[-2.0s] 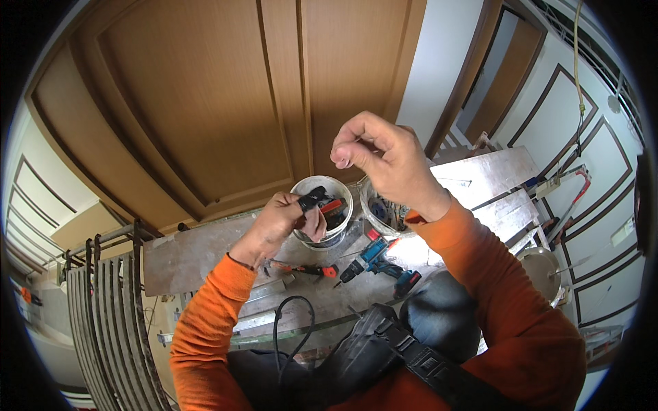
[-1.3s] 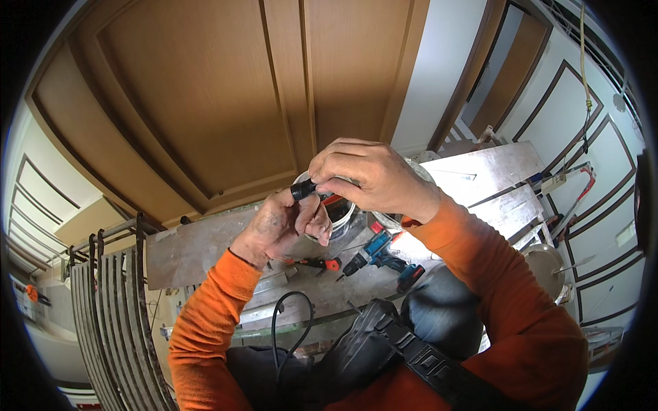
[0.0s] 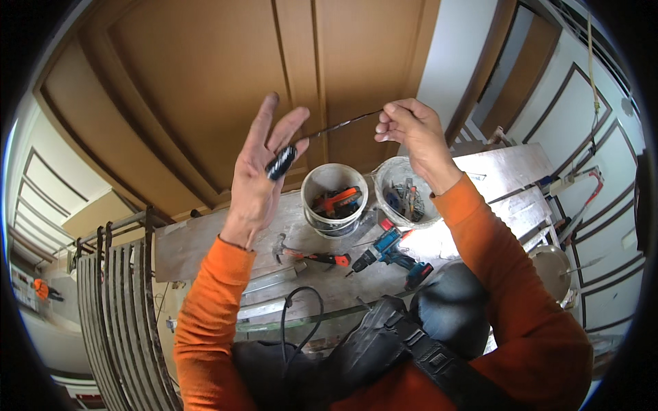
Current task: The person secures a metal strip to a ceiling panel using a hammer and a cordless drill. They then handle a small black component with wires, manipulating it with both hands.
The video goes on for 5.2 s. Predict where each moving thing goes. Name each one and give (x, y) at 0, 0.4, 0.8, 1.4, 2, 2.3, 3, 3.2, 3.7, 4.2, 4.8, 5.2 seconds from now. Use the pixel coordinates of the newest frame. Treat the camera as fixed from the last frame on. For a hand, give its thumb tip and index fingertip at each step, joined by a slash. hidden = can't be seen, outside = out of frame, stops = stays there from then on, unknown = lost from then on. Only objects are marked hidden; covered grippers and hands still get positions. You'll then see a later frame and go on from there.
black electrical tape strip: (298, 144) (295, 118) (233, 104) (193, 134) (276, 165) (216, 99) (219, 163) (211, 152) (213, 157) (251, 172) (209, 150) (263, 131)
left hand: (297, 174)/(278, 110) (263, 153)/(271, 98) (219, 111)/(199, 80) (193, 141)/(154, 120) (244, 182)/(208, 120) (179, 142)/(147, 125) (211, 154)/(193, 104) (199, 142)/(178, 112) (194, 146)/(146, 106) (248, 200)/(209, 125) (167, 166)/(162, 149) (229, 190)/(208, 144)
right hand: (397, 94)/(395, 98) (369, 98)/(362, 91) (244, 121)/(243, 126) (255, 141)/(270, 159) (328, 39)/(328, 53) (355, 31)/(350, 39) (210, 171)/(200, 147) (215, 166)/(221, 171) (252, 161)/(262, 168) (267, 103)/(270, 112) (284, 115)/(299, 122) (318, 50)/(322, 65)

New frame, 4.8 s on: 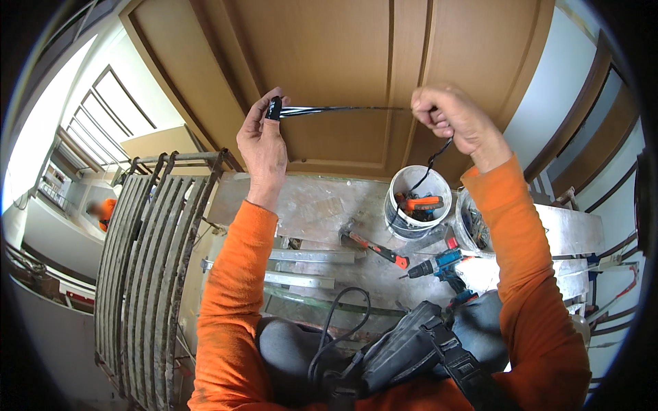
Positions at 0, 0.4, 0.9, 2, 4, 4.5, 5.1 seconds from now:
black electrical tape strip: (334, 108) (395, 111) (413, 123) (352, 141) (472, 115) (429, 115) (338, 160)
left hand: (278, 109)/(278, 91) (340, 154)/(333, 102) (347, 177)/(347, 111) (359, 164)/(325, 79) (275, 143)/(318, 119) (213, 138)/(324, 111) (297, 151)/(383, 219)
right hand: (420, 104)/(432, 115) (463, 58)/(462, 72) (479, 75)/(478, 84) (367, 114)/(367, 122) (482, 80)/(474, 82) (441, 76)/(430, 76) (324, 190)/(322, 164)

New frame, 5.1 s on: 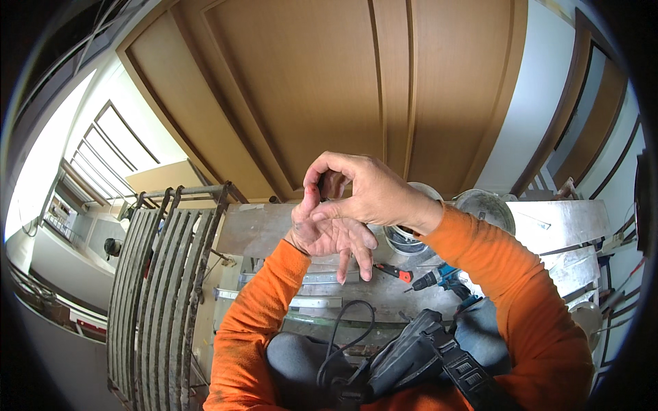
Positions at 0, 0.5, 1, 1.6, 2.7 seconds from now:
black electrical tape strip: (327, 185) (333, 173) (338, 163) (341, 197) hidden
left hand: (292, 180)/(373, 233) (306, 177)/(382, 222) (335, 173)/(341, 206) (321, 163)/(329, 204) (292, 162)/(304, 246)
right hand: (316, 212)/(313, 191) (317, 175)/(321, 189) (345, 143)/(338, 155) (340, 148)/(332, 174) (306, 191)/(311, 198)

